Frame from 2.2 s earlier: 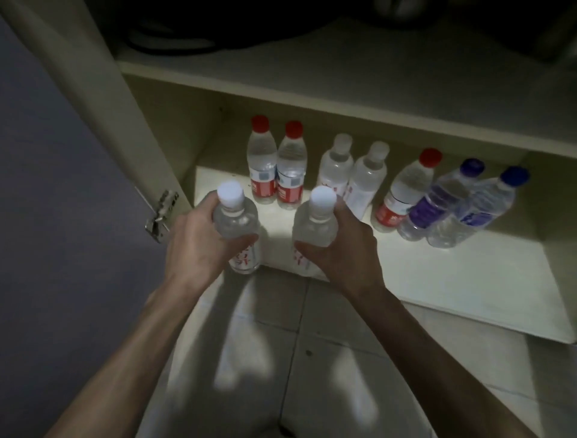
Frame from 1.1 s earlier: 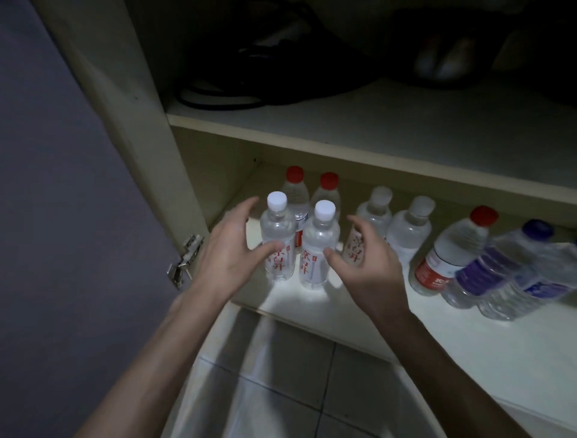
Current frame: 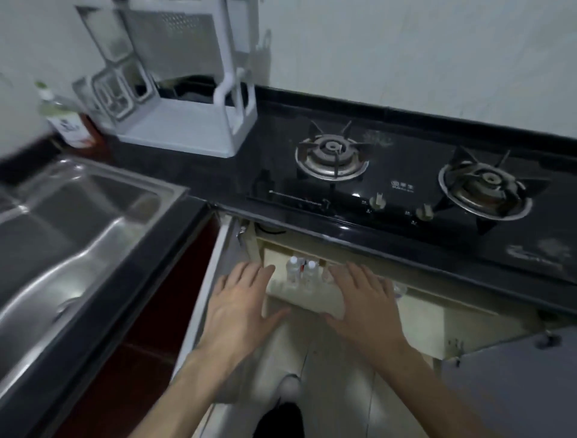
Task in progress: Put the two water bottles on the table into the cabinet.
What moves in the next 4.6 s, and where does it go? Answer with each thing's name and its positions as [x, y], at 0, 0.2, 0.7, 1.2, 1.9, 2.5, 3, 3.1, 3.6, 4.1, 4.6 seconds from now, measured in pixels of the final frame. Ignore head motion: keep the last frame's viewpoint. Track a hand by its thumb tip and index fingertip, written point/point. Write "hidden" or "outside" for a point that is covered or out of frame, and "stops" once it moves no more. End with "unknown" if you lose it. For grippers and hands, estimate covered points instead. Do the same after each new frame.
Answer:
white-capped water bottle with red lettering: hidden hidden outside outside outside outside outside outside outside [62, 403] [346, 404]
left hand: [290, 307]/[273, 268] [241, 332]/[216, 265] unknown
right hand: [319, 314]/[331, 271] [324, 333]/[335, 257] unknown

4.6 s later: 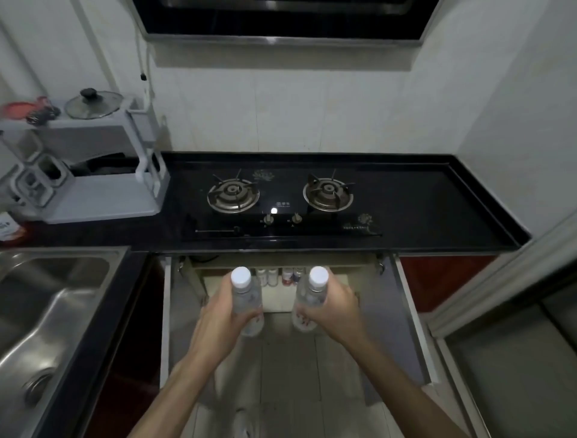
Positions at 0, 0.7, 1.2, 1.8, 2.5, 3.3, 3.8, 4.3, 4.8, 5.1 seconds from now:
white-capped water bottle with red lettering: [246, 302] [266, 313] [265, 287] stops
white-capped water bottle with red lettering: [310, 299] [289, 317] [280, 289] [275, 283] stops
left hand: [261, 308]/[247, 284] [271, 317]/[263, 303] [270, 291]/[264, 283] [269, 286]/[263, 276] [261, 293]/[253, 281] [235, 324]/[208, 297] unknown
right hand: [298, 306]/[309, 284] [284, 324]/[288, 309] [275, 293]/[280, 281] [269, 286]/[277, 277] [277, 289]/[281, 277] [254, 313]/[252, 272] outside unknown

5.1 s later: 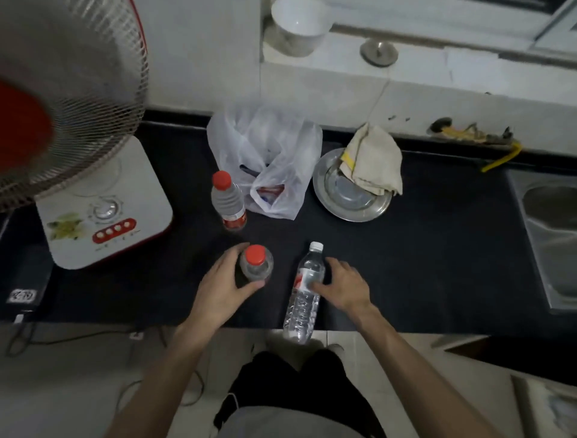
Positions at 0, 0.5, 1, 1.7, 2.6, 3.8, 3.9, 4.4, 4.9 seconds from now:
red-capped water bottle with red label: [256, 265] [258, 264] [285, 256] outside outside outside outside outside outside
white-capped ribbed clear water bottle: [305, 294] [302, 294] [337, 285] outside outside outside outside outside outside
left hand: [265, 283]/[248, 244] [268, 285]/[259, 243] [297, 281]/[290, 242] outside outside outside outside outside outside
right hand: [307, 282]/[326, 259] [289, 274]/[316, 269] [328, 274]/[353, 254] outside outside outside outside outside outside

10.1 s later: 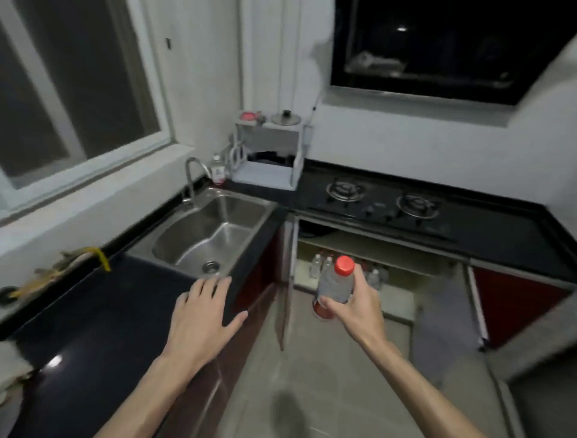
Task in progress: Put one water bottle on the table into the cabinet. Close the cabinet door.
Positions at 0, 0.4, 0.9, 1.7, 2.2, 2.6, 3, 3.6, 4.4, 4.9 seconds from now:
red-capped water bottle with red label: [334, 288] [441, 269] [428, 276] [388, 286] stops
red cabinet door with gray inner face: [288, 275] [288, 275] [288, 275] [288, 275] [288, 275] [288, 275] [288, 275] [288, 275] [295, 280] [298, 285]
left hand: [245, 311]/[225, 284] [388, 264]/[370, 248] [401, 265]/[389, 260] [370, 282]/[365, 274] [369, 281]/[363, 274] [368, 282]/[363, 273] [364, 272]/[356, 264] [329, 277]/[318, 264] [295, 285]/[291, 269] [299, 284]/[296, 269]
right hand: [319, 302]/[336, 270] [427, 276]/[445, 256] [421, 278]/[429, 271] [384, 289]/[390, 284] [382, 289]/[390, 283] [391, 284]/[399, 275] [381, 272]/[382, 261] [330, 276]/[329, 260] [294, 295]/[298, 269] [294, 292]/[299, 270]

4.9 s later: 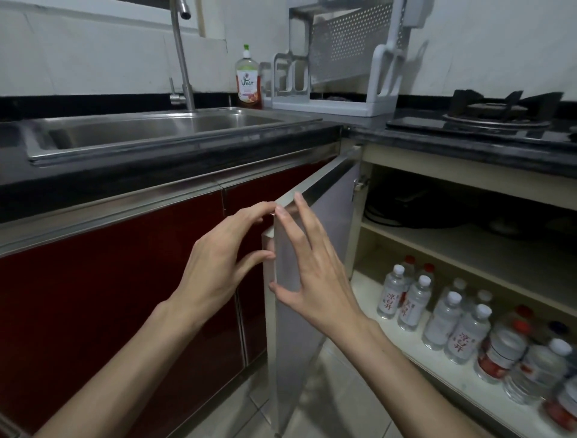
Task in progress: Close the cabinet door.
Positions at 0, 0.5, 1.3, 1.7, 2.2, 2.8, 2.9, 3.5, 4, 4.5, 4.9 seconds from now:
red cabinet door with gray inner face: [307, 284] [355, 296] [411, 272] [408, 257] [410, 249] [407, 261] stops
left hand: [276, 254]/[275, 200] [392, 281]/[396, 226] [517, 268]/[556, 216] [533, 258]/[551, 207] [544, 253]/[555, 199] outside unknown
right hand: [267, 280]/[281, 202] [371, 311]/[412, 230] [528, 299]/outside [558, 282]/outside [572, 272]/outside unknown

